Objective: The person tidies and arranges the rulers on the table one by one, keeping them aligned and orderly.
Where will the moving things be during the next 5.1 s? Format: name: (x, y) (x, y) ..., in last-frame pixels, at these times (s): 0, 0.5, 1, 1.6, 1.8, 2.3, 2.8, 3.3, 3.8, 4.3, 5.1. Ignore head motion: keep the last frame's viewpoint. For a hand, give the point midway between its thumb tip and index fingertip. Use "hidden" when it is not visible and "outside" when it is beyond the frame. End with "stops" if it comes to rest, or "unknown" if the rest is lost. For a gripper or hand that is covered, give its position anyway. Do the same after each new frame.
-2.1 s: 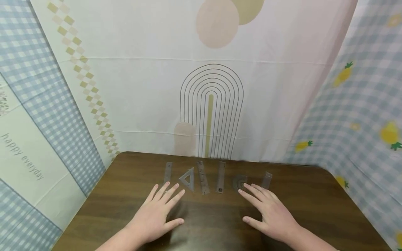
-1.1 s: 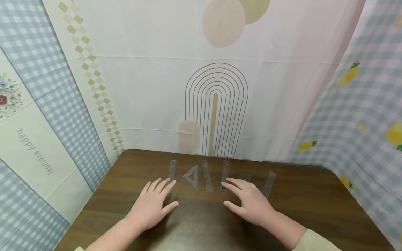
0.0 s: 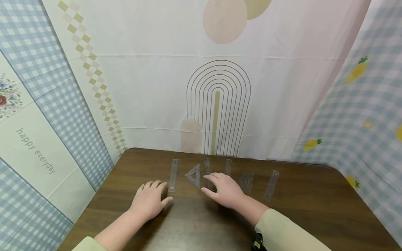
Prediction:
clear plastic straight ruler: (173, 176) (173, 176) (173, 176) (173, 176) (173, 176) (173, 176) (173, 174) (174, 174) (172, 174) (171, 174) (180, 180)
right hand: (204, 183) (196, 176) (188, 171) (181, 166) (179, 165) (176, 161) (176, 162) (177, 161) (177, 158) (177, 157) (189, 160)

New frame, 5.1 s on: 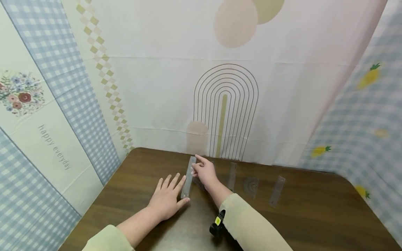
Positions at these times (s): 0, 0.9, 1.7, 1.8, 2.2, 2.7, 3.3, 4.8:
clear plastic straight ruler: (188, 178) (203, 187) (200, 199) (200, 199) (196, 203) (191, 206) (188, 207) (186, 207)
right hand: (196, 159) (209, 166) (206, 177) (205, 178) (202, 181) (197, 186) (195, 188) (192, 191)

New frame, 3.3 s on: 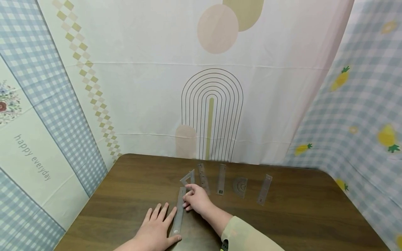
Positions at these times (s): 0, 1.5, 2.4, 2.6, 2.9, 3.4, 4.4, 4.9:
clear plastic straight ruler: (179, 211) (176, 210) (175, 211) (175, 212) (175, 211) (180, 201) stops
right hand: (185, 191) (183, 194) (183, 195) (183, 194) (184, 193) (186, 192) (206, 193) (209, 190)

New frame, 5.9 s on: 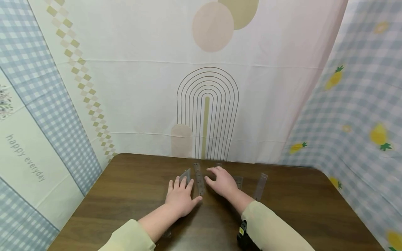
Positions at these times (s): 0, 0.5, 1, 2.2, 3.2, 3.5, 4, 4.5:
right hand: (207, 173) (202, 170) (199, 168) (198, 165) (200, 163) (201, 160) (202, 160) (204, 161)

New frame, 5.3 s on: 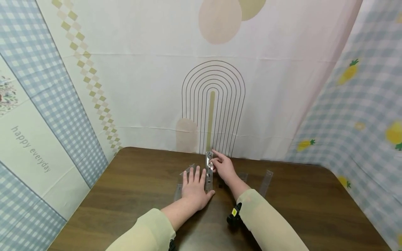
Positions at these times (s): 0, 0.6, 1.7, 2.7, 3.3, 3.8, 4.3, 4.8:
clear ruler with dark printed pattern: (209, 171) (210, 173) (206, 183) (196, 199) (192, 206) (189, 210) (188, 212) (188, 214)
right hand: (213, 154) (215, 156) (213, 164) (203, 179) (198, 185) (194, 189) (191, 192) (194, 195)

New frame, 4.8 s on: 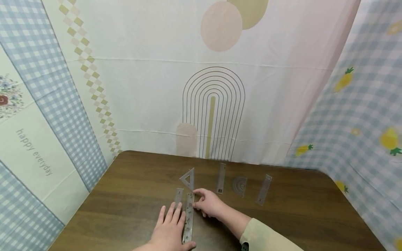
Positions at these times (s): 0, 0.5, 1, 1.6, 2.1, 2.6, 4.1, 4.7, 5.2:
clear ruler with dark printed pattern: (188, 218) (187, 217) (186, 217) (185, 217) (186, 216) (186, 212) (186, 213) (187, 212) (188, 209)

